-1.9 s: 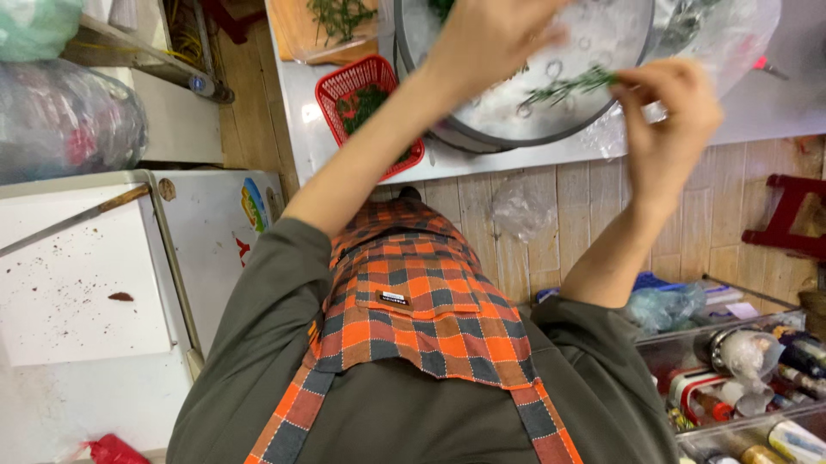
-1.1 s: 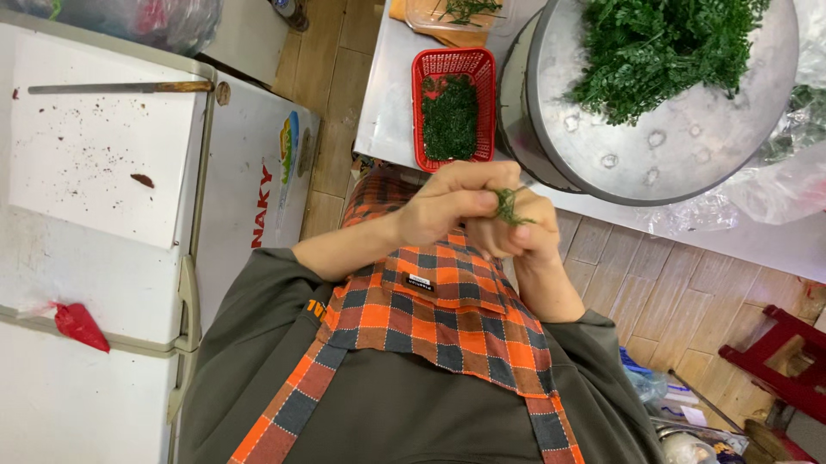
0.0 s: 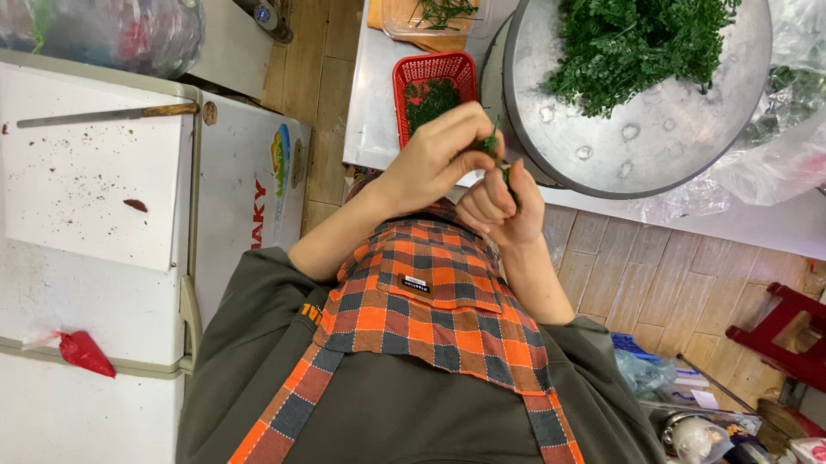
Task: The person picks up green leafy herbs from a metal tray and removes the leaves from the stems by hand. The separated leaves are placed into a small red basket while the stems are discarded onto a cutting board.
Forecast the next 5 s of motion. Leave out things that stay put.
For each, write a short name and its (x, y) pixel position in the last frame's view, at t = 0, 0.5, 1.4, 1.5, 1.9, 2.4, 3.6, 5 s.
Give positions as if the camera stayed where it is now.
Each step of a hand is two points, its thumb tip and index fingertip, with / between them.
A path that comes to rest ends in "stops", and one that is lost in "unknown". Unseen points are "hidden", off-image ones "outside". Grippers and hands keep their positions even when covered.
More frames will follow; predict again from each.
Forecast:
green herb sprig: (496, 155) (603, 263) (520, 117) (513, 115) (598, 197) (514, 174) (525, 154) (647, 129)
left hand: (497, 162)/(490, 145) (476, 221)/(475, 241) (486, 113)/(484, 105) (500, 138)/(498, 122) (475, 186)/(468, 204) (512, 180)/(511, 167) (520, 166)/(513, 159) (474, 125)/(472, 120)
right hand: (526, 156)/(514, 207) (631, 255)/(593, 276) (504, 145)/(485, 145) (501, 148)/(484, 153) (612, 193)/(575, 217) (557, 173)/(548, 213) (521, 174)/(520, 186) (625, 163)/(592, 171)

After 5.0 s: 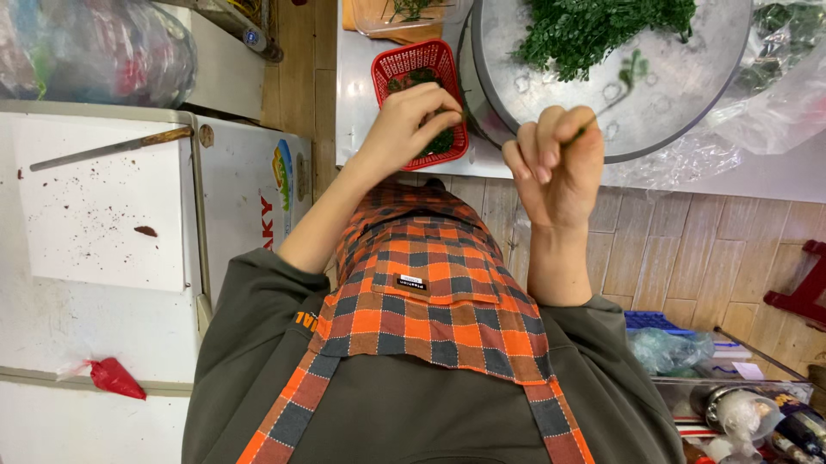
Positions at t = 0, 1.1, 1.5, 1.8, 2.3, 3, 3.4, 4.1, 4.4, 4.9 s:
green herb sprig: (612, 98) (507, 87) (498, 104) (506, 116) (491, 90) (460, 82) (457, 125) (481, 105) (463, 112) (430, 263)
left hand: (448, 120)/(446, 115) (492, 137)/(493, 102) (475, 124)/(472, 109) (479, 141)/(483, 125) (472, 114)/(468, 104) (454, 118)/(444, 106) (448, 159)/(439, 150) (438, 116)/(430, 107) (437, 136)/(430, 103) (396, 277)/(384, 274)
right hand: (595, 135)/(565, 148) (506, 131)/(507, 134) (484, 126)/(508, 131) (472, 143)/(497, 142) (474, 124)/(502, 112) (463, 121)/(468, 106) (461, 158)/(471, 156) (510, 137)/(509, 148) (473, 128)/(479, 142) (479, 266)/(487, 272)

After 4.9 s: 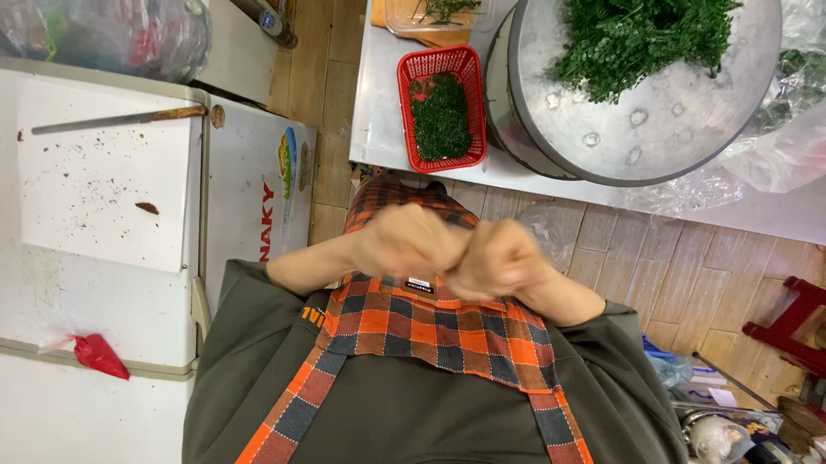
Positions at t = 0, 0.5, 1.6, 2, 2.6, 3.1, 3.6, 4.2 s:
green herb sprig: (454, 268) (431, 34) hidden hidden hidden hidden hidden hidden
green herb sprig: hidden hidden hidden (539, 99) (640, 230) (537, 134) (503, 116) (515, 194)
left hand: (423, 278)/(407, 274) (434, 23)/(441, 3) outside (550, 96)/(563, 72) (445, 186)/(448, 217) (466, 109)/(452, 108) (500, 123)/(508, 97) (501, 197)/(494, 211)
right hand: (503, 276)/(506, 283) (448, 139)/(443, 123) (652, 68)/(687, 25) (533, 119)/(519, 118) (650, 214)/(617, 227) (542, 154)/(525, 155) (508, 128)/(515, 115) (554, 190)/(540, 205)

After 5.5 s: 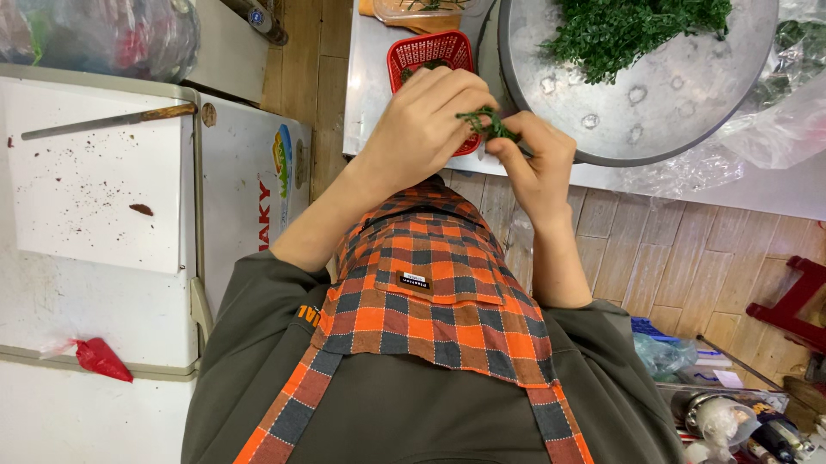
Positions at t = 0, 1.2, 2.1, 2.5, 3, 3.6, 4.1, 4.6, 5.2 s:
green herb sprig: (489, 125) (538, 147) (495, 215) (575, 119) (522, 106) (508, 207) (512, 146) (503, 191) (549, 150)
left hand: (473, 117)/(486, 103) (446, 109)/(452, 95) (488, 220)/(472, 213) (467, 129)/(469, 120) (492, 105)/(480, 98) (479, 202)/(468, 200) (488, 145)/(543, 122) (475, 185)/(482, 180) (459, 125)/(452, 118)
right hand: (490, 134)/(500, 136) (578, 138)/(534, 161) (518, 214)/(520, 227) (588, 134)/(544, 150) (499, 125)/(519, 130) (521, 211)/(522, 205) (558, 174)/(525, 175) (517, 181)/(516, 193) (542, 161)/(531, 162)

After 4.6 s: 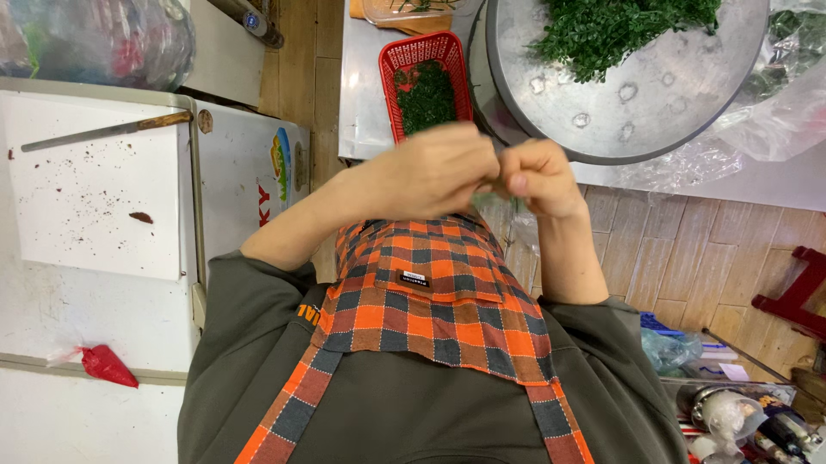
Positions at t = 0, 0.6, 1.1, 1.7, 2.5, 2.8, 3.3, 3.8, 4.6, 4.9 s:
green herb sprig: (501, 191) (545, 149) (516, 118) (494, 119) (500, 110) (490, 90) (449, 293) (405, 82) hidden hidden
left hand: (472, 186)/(479, 180) (456, 126)/(449, 118) (489, 169)/(505, 117) (478, 138)/(476, 125) (454, 124)/(461, 106) (443, 115)/(450, 71) (453, 297)/(442, 290) (413, 59)/(413, 64) (620, 60)/(660, 12) (622, 60)/(642, 23)
right hand: (514, 181)/(514, 193) (539, 160)/(528, 161) (494, 135)/(500, 134) (477, 152)/(492, 137) (527, 167)/(515, 172) (494, 121)/(493, 128) (492, 281)/(497, 284) (458, 170)/(453, 169) (654, 51)/(677, 28) (654, 75)/(686, 38)

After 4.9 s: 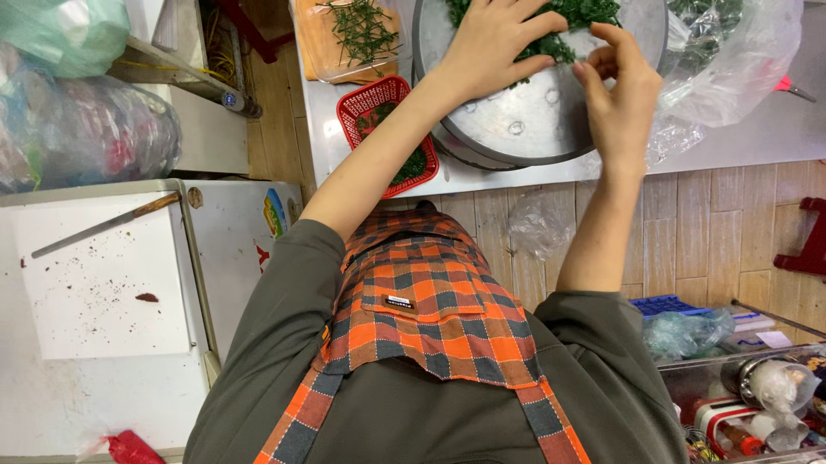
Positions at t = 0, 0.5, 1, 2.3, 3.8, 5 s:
green herb sprig: hidden (608, 69) (573, 86) (509, 207) (477, 170) (463, 163)
left hand: (550, 61)/(557, 26) (544, 37)/(570, 10) (503, 9)/(508, 2) (477, 201)/(472, 218) (457, 177)/(447, 177) (451, 169)/(445, 173)
right hand: (582, 67)/(598, 31) (656, 90)/(679, 58) (623, 109)/(651, 80) (533, 208)/(537, 215) (495, 159)/(502, 192) (483, 170)/(486, 190)

